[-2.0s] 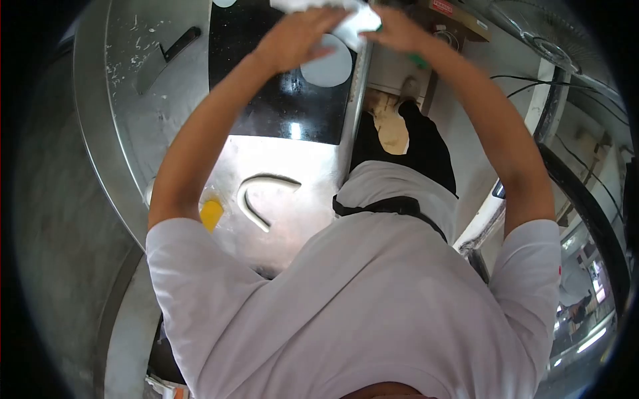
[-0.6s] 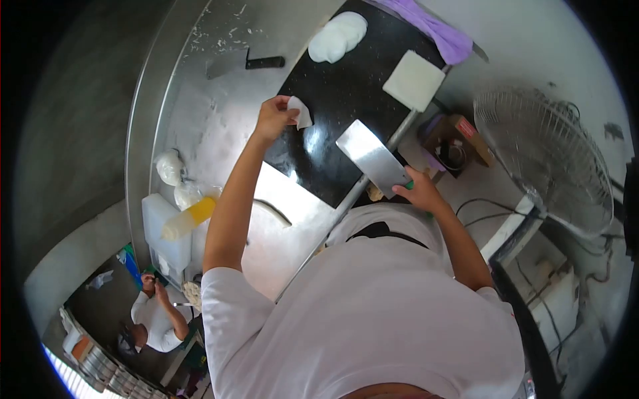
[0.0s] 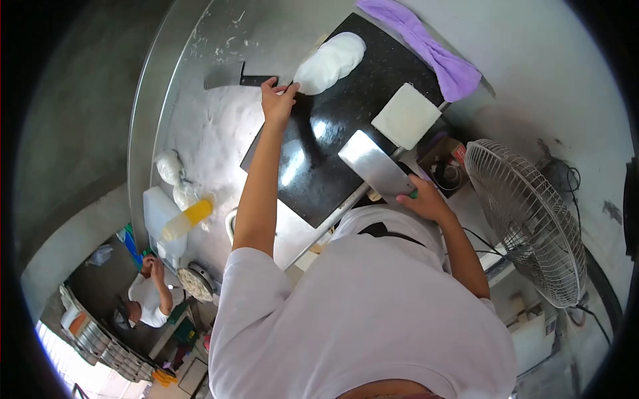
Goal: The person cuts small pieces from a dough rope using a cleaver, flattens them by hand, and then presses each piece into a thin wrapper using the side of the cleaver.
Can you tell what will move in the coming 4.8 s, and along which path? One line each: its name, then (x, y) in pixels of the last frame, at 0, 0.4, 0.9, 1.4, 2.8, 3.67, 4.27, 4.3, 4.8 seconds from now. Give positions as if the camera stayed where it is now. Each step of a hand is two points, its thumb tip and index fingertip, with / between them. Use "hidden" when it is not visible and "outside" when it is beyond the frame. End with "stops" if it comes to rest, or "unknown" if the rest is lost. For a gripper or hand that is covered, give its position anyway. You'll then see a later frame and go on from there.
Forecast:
green-handled cleaver: (377, 168) (359, 169) (273, 231) (278, 242) (436, 147) (418, 158) (328, 199) (329, 196) (333, 168)
small white dough piece: hidden hidden hidden (271, 246) hidden (329, 195) stops
left hand: (296, 84)/(282, 80) (252, 222)/(242, 231) (268, 253)/(259, 249) (267, 251)/(260, 250) (367, 179)/(357, 145) (361, 167)/(356, 143) (347, 185)/(332, 153) (349, 192)/(338, 158) (363, 165)/(366, 125)
right hand: (399, 198)/(405, 182) (378, 196)/(379, 181) (293, 236)/(292, 225) (296, 247)/(292, 236) (423, 179)/(421, 176) (412, 180)/(420, 185) (341, 219)/(355, 205) (340, 218)/(355, 203) (343, 197)/(365, 178)

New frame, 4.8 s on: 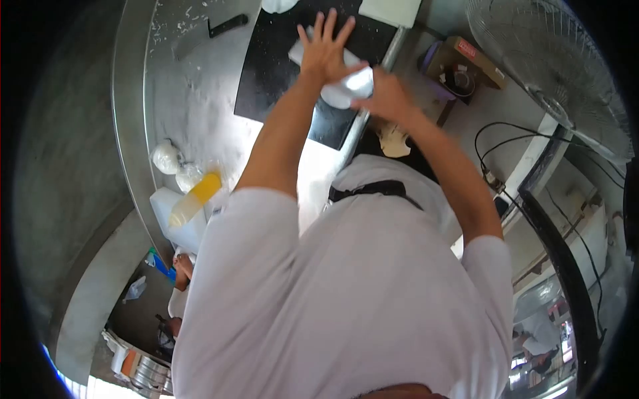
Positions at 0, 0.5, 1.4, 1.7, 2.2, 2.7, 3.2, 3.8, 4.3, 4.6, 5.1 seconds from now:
green-handled cleaver: (334, 70) (337, 69) (344, 62) (348, 54) (353, 59) (345, 76) (354, 33) (327, 140) (345, 132) (354, 91) (366, 51)
small white dough piece: (336, 97) (336, 97) (336, 97) (336, 97) (336, 97) (336, 97) (336, 97) (336, 91) (291, 72) (264, 72) outside
left hand: (367, 59)/(352, 14) (373, 70)/(369, 22) (378, 62)/(361, 14) (381, 47)/(349, 1) (387, 53)/(360, 4) (365, 78)/(369, 31) (346, 74)/(370, 53) (329, 83)/(335, 74) (283, 69)/(286, 62) (251, 66)/(248, 63) outside
right hand: (357, 97)/(374, 71) (357, 104)/(376, 78) (373, 95)/(384, 61) (381, 82)/(387, 47) (385, 84)/(394, 51) (367, 107)/(385, 75) (373, 64)/(379, 44) (353, 163)/(360, 147) (372, 159)/(381, 148) (386, 109)/(392, 98) (404, 66)/(405, 52)

